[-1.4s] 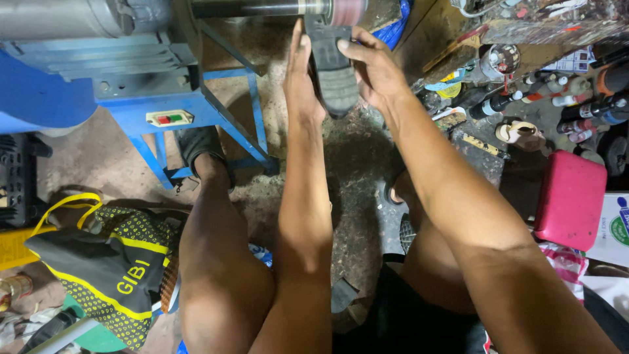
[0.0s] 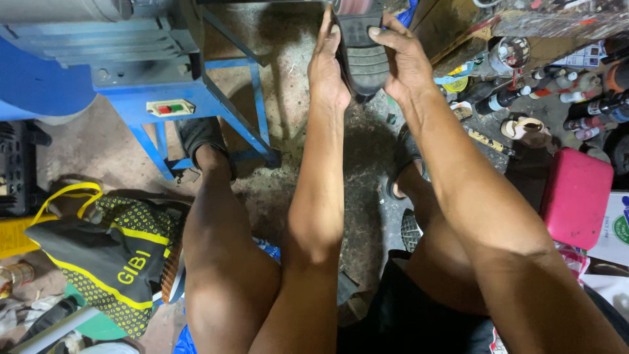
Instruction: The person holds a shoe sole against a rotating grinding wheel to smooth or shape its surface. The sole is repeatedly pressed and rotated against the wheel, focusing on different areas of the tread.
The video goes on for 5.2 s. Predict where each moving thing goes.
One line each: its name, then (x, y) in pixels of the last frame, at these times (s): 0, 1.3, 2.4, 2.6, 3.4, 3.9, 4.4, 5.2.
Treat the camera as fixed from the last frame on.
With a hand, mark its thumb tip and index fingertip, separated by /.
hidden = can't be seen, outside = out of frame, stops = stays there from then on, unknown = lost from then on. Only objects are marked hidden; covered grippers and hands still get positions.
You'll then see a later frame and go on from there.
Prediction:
black shoe with grey treaded sole: (362, 37) (333, 30) (332, 84) (332, 79) (345, 75) (356, 44) (355, 76) (350, 77)
left hand: (333, 29)/(334, 3) (303, 19)/outside (309, 75)/(311, 41) (310, 72)/(312, 41) (321, 60)/(325, 33) (329, 25)/(340, 2) (327, 62)/(333, 38) (329, 61)/(327, 38)
right hand: (373, 32)/(369, 17) (343, 26)/(343, 14) (343, 86)/(343, 40) (339, 70)/(337, 43) (356, 61)/(354, 35) (373, 23)/(367, 16) (366, 64)/(359, 36) (361, 69)/(355, 42)

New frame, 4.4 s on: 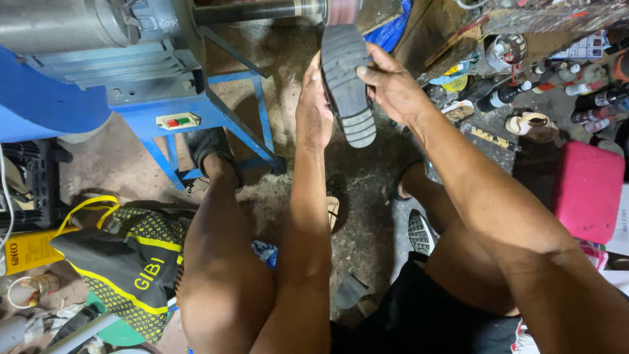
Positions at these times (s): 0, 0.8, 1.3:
black shoe with grey treaded sole: (348, 85) (344, 86) (372, 99)
left hand: (320, 74)/(326, 51) (323, 72)/(321, 52) (230, 126)/(224, 126)
right hand: (357, 73)/(350, 48) (354, 78)/(347, 53) (369, 96)/(368, 70)

